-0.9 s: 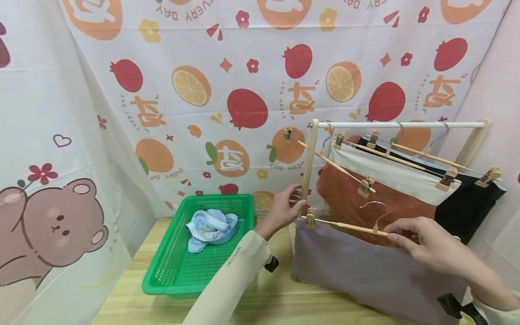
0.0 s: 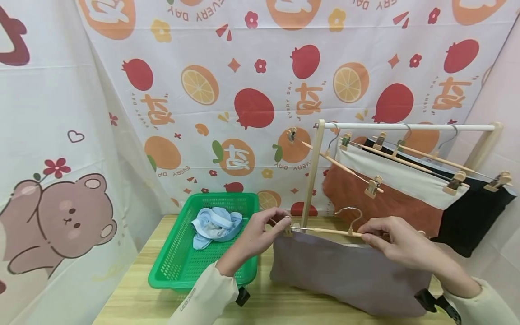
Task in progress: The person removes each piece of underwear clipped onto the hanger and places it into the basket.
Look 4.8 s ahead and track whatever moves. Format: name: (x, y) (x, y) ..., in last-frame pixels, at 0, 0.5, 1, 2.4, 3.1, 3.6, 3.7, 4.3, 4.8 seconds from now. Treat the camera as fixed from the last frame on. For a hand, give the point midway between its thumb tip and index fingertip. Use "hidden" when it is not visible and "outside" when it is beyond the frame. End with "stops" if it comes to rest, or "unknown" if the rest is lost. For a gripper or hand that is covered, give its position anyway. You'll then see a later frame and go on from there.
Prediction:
mauve underwear: (345, 273) (332, 274) (327, 275) (323, 275) (339, 297) stops
wooden clip hanger: (350, 234) (337, 235) (333, 238) (328, 238) (327, 236) (326, 235) (326, 235) (321, 235) (319, 236)
left hand: (278, 221) (265, 228) (261, 232) (258, 231) (257, 229) (268, 226) (274, 230) (298, 238) (293, 237)
right hand: (347, 239) (333, 241) (327, 244) (322, 244) (320, 244) (320, 242) (319, 242) (315, 240) (312, 241)

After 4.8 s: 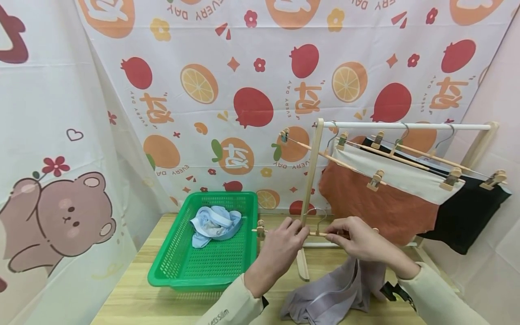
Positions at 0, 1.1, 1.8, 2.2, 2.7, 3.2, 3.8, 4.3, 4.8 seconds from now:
right hand: (310, 239) (309, 241) (334, 224) (348, 232) (352, 237) (352, 237) (353, 236) (353, 236) (353, 231)

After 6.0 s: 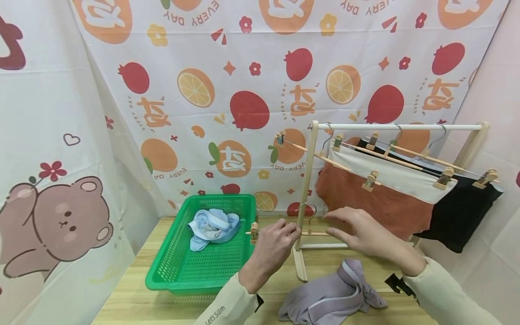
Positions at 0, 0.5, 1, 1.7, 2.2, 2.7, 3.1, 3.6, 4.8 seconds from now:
mauve underwear: (333, 296) (333, 296) (333, 296) (333, 296) (333, 296) (333, 296) (342, 296) (345, 295) (335, 298)
wooden clip hanger: (309, 234) (309, 233) (309, 232) (314, 229) (321, 224) (334, 222) (340, 222) (347, 220) (358, 218)
left hand: (285, 233) (285, 232) (285, 231) (292, 231) (301, 264) (317, 289) (328, 296) (326, 304) (314, 298)
right hand: (312, 226) (302, 234) (303, 235) (308, 232) (315, 229) (329, 227) (335, 225) (340, 223) (351, 224)

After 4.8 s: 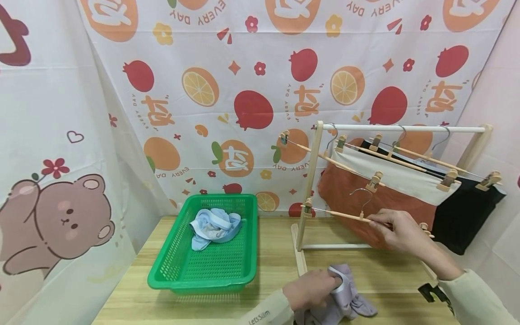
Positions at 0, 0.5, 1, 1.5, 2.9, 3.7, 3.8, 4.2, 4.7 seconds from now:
mauve underwear: (340, 298) (326, 286) (300, 253) (265, 219) (217, 254) (231, 258) stops
left hand: (316, 298) (309, 273) (284, 241) (249, 207) (199, 253) (218, 256) (218, 253) (236, 228) (274, 204)

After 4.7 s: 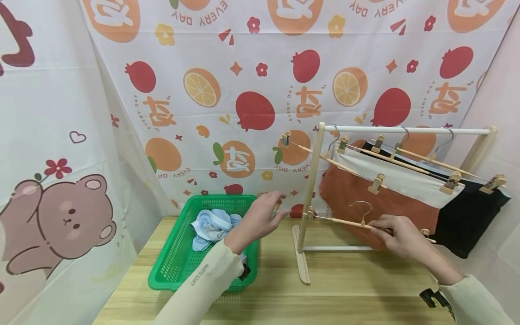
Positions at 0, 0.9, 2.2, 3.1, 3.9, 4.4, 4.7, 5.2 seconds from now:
wooden clip hanger: (363, 226) (377, 217) (378, 167) (371, 154) (366, 161) (364, 161) (365, 166) (365, 166)
left hand: (275, 206) (301, 184) stops
right hand: (356, 230) (371, 221) (374, 171) (363, 158) (354, 165) (355, 161) (369, 152) (389, 163)

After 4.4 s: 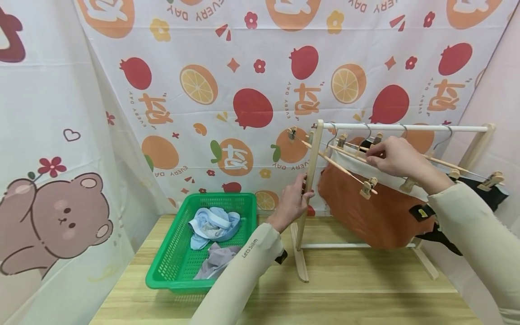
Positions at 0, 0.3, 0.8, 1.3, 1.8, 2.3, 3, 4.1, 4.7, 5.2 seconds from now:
rust underwear with cream waistband: (382, 202) (382, 202) (382, 202) (384, 203) (387, 204) (391, 198) (407, 219) (411, 250) (408, 260) (388, 261)
wooden clip hanger: (390, 157) (390, 157) (391, 158) (392, 158) (391, 156) (399, 148) (410, 169) (419, 207) (418, 223) (396, 224)
right hand: (354, 159) (368, 150) (388, 161) (383, 166) (383, 164) (392, 157) (403, 177) (413, 215) (412, 233) (391, 233)

